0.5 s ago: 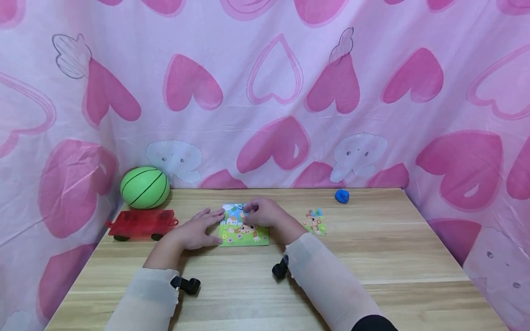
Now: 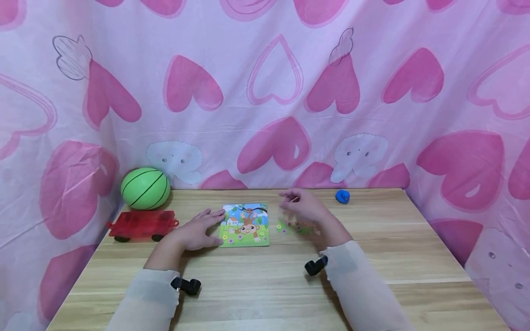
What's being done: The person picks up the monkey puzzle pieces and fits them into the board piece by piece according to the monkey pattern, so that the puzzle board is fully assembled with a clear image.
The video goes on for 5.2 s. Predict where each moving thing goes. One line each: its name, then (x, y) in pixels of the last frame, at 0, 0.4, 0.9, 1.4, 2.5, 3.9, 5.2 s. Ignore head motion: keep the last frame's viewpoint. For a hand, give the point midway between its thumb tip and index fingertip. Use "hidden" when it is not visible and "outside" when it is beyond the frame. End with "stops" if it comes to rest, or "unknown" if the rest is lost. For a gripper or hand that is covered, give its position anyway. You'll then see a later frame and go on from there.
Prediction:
blue puzzle piece with monkey ear: (315, 214) (315, 214) (315, 214) (315, 214) (307, 211) (259, 220) (260, 221)
right hand: (280, 200) (312, 200) (317, 206) (317, 210) (308, 206) (255, 222) (256, 224)

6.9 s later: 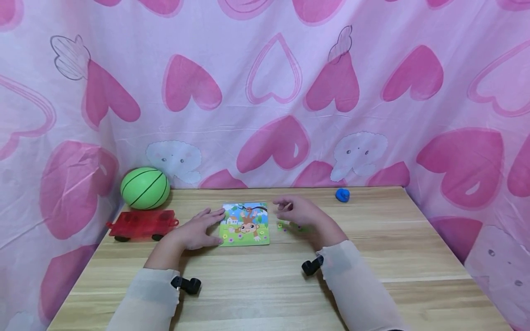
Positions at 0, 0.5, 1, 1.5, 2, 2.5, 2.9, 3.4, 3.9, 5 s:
green puzzle piece with flowers: (282, 226) (282, 226) (284, 226) (285, 223) (275, 224) (254, 226) (237, 229) (229, 232) stops
right hand: (275, 210) (286, 222) (286, 226) (288, 221) (276, 221) (255, 221) (237, 223) (230, 228) (226, 235) (227, 235)

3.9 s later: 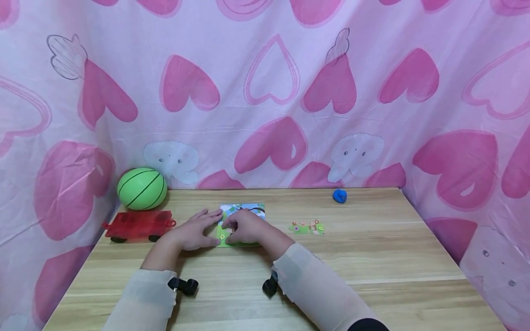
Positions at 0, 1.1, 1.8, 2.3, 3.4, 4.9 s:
green puzzle piece with monkey body: (299, 228) (299, 228) (299, 228) (299, 228) (299, 228) (291, 221)
right hand: (223, 236) (225, 236) (225, 236) (231, 231) (301, 219) (291, 219)

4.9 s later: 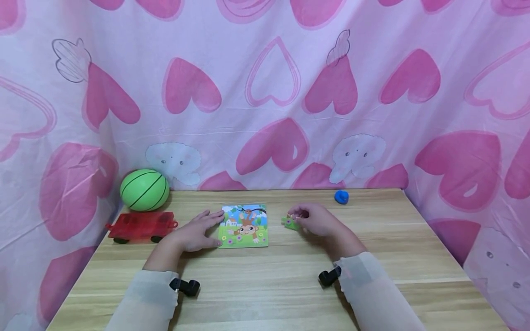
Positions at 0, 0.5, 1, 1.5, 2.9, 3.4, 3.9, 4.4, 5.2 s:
green puzzle piece with monkey body: (292, 222) (263, 229) (246, 230) (245, 233) (243, 237) stops
right hand: (292, 220) (262, 224) (245, 226) (244, 233) (242, 239) (241, 238) (242, 239) (240, 238) (250, 224)

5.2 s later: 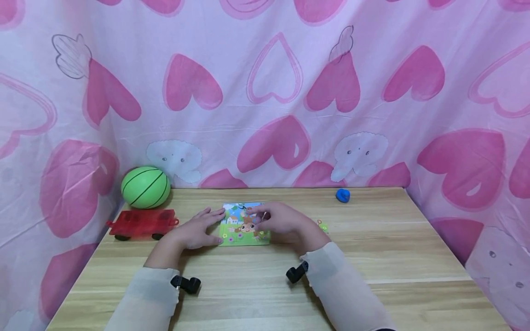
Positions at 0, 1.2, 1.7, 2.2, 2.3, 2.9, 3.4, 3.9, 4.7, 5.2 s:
green puzzle piece with monkey tail: (323, 225) (323, 225) (323, 228) (319, 226) (316, 226) (286, 226) (265, 228) (260, 232) stops
right hand: (251, 223) (326, 227) (322, 230) (321, 229) (317, 228) (288, 221) (267, 223) (260, 227) (259, 234) (260, 235)

